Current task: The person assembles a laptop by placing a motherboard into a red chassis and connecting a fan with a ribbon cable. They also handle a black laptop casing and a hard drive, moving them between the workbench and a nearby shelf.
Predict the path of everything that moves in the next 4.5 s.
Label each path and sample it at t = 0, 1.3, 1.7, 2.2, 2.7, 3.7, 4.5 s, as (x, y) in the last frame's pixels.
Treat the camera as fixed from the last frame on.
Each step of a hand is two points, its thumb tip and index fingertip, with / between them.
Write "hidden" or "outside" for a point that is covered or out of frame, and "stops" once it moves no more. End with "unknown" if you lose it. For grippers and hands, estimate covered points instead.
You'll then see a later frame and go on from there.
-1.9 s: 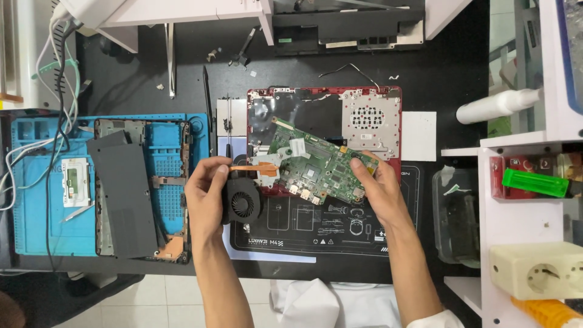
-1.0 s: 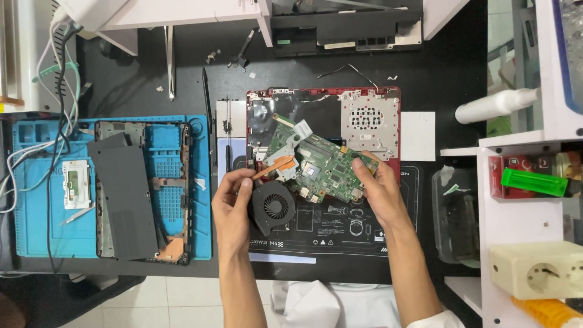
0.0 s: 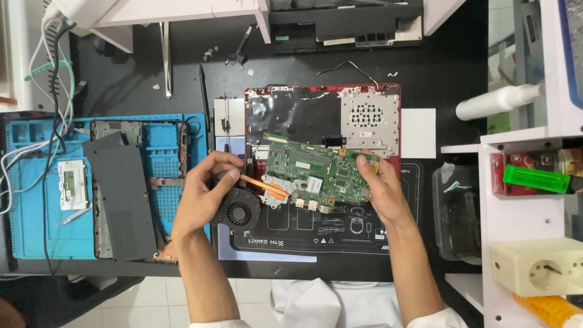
green motherboard: (321, 172) (321, 174) (320, 174) (319, 173) (322, 174) (315, 134) (308, 131)
black cooling fan with copper heat pipe: (243, 202) (234, 199) (245, 209) (252, 214) (250, 212) (259, 171) (247, 165)
left hand: (238, 175)/(239, 165) (221, 170)/(222, 162) (240, 181)/(242, 170) (251, 186)/(253, 176) (245, 184)/(245, 173) (247, 144)/(244, 134) (249, 139)/(249, 124)
right hand: (362, 159)/(348, 161) (363, 159)/(349, 160) (362, 158)/(347, 159) (362, 158)/(346, 158) (377, 144)/(354, 144) (322, 93)/(323, 79) (329, 135)/(341, 112)

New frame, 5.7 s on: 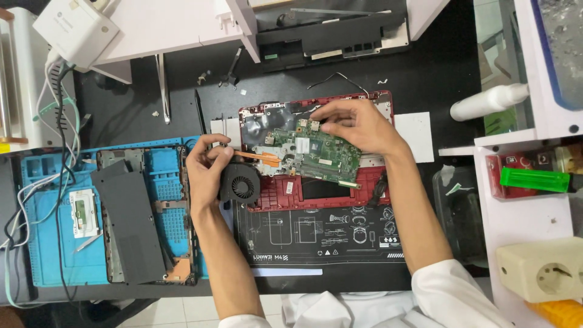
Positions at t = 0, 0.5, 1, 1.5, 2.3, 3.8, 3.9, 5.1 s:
green motherboard: (312, 153) (317, 150) (316, 151) (316, 152) (316, 152) (312, 156) (312, 156) (412, 61)
black cooling fan with copper heat pipe: (243, 177) (254, 178) (261, 184) (275, 186) (280, 194) (234, 156) (234, 156) (226, 154)
left hand: (232, 151)/(228, 141) (243, 153)/(238, 143) (255, 159)/(249, 147) (263, 162)/(262, 154) (273, 170)/(271, 161) (205, 139)/(205, 134) (205, 138)/(205, 135) (195, 139)/(196, 136)
right hand: (323, 130)/(314, 116) (325, 127)/(317, 113) (323, 128)/(316, 114) (323, 129)/(316, 113) (323, 129)/(316, 112) (324, 141)/(312, 114) (324, 141)/(312, 114) (391, 82)/(366, 79)

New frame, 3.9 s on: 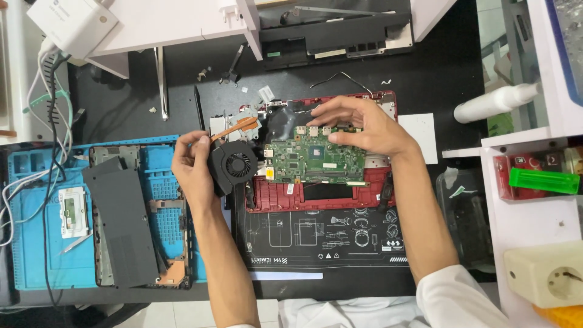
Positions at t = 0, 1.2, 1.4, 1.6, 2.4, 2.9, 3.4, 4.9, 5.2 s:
green motherboard: (315, 158) (424, 60) (408, 60) (406, 65) (339, 139) (334, 138) (337, 133) (349, 124) (349, 124)
black cooling fan with copper heat pipe: (233, 157) (227, 154) (227, 154) (221, 158) (235, 155) (246, 162) (247, 159) (249, 151) (249, 151)
left hand: (204, 138)/(204, 134) (193, 139)/(194, 136) (194, 139)/(193, 137) (186, 143)/(187, 140) (202, 139)/(206, 135) (217, 138)/(220, 136) (219, 135)/(220, 135) (234, 201)/(232, 203) (270, 185)/(267, 190)
right hand: (327, 143)/(315, 115) (398, 83)/(373, 80) (400, 76)/(360, 82) (410, 72)/(373, 81) (351, 117)/(347, 112) (349, 123)/(343, 102) (351, 113)/(346, 92) (376, 119)/(378, 110) (377, 142)/(376, 150)

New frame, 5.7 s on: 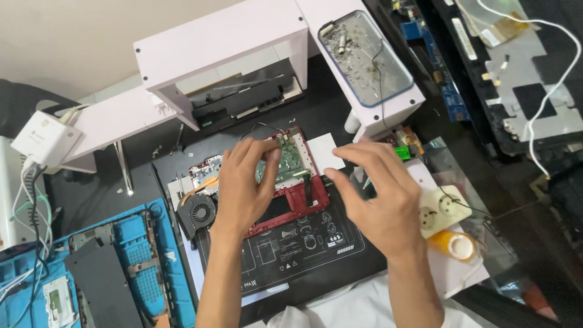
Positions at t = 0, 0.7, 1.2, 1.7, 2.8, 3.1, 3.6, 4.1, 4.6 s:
blue motherboard: (437, 68) (437, 68) (437, 68) (460, 63) (468, 71) (480, 62) (491, 43) (476, 50) (438, 46)
black laptop casing with white cable: (524, 73) (524, 73) (555, 70) (582, 65) outside outside outside outside outside
left hand: (277, 154)/(275, 150) (455, 124)/(460, 81) (466, 107)/(460, 95) (460, 103)/(430, 80) (448, 106)/(424, 61) (455, 84)/(433, 42) (468, 41)/(461, 19) (431, 66)/(419, 30) (383, 59)/(375, 26)
right hand: (332, 169)/(340, 154) (478, 157)/(520, 114) (502, 148)/(525, 120) (528, 139)/(570, 114) (553, 132)/outside (555, 138)/outside (557, 141)/outside (569, 138)/outside (566, 135)/outside

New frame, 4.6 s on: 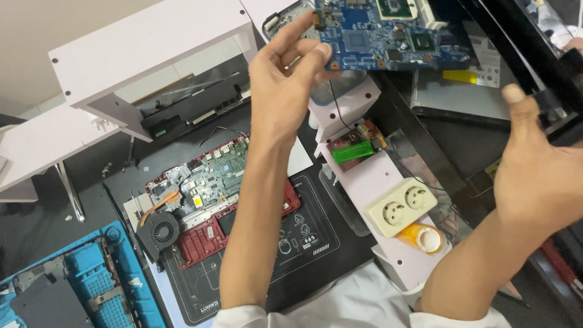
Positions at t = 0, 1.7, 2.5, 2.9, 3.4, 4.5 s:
blue motherboard: (383, 29) (358, 54) (356, 41) (339, 15) stops
black laptop casing with white cable: (558, 32) (431, 29) (474, 41) (520, 28) (549, 24) (571, 27)
left hand: (322, 51)/(311, 13) (355, 85)/(339, 50) (350, 81)/(334, 41) (370, 77)/(360, 30) (399, 104)/(409, 69) (411, 60)/(443, 34)
right hand: (515, 116)/(546, 93) (460, 123)/(462, 132) (440, 145)/(462, 119) (430, 142)/(463, 114) (493, 118)/(514, 103) (546, 125)/(574, 110)

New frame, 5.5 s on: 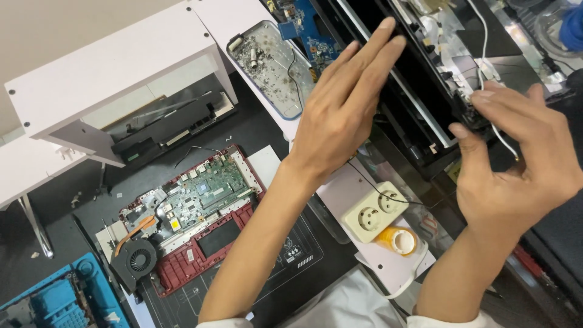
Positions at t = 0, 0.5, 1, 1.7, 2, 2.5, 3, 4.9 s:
black laptop casing with white cable: (483, 53) (481, 51) (480, 52) (491, 48) (489, 49) (478, 50) (451, 64) (462, 43)
silver-edged laptop screen panel: (405, 73) (405, 73) (405, 69) (434, 67) (405, 73) (412, 70) hidden (419, 70)
left hand: (370, 87)/(396, 48) (383, 135)/(390, 101) (385, 137)/(404, 83) (393, 126)/(428, 69) (389, 115)/(403, 89) (399, 79)/(406, 55) (385, 108)/(373, 89) unknown
right hand: (459, 136)/(474, 118) (458, 131)/(485, 112) (464, 133)/(487, 115) (480, 126)/(504, 106) (479, 131)/(503, 106) (472, 124)/(479, 109) (412, 163)/(423, 123) (471, 128)/(485, 111)

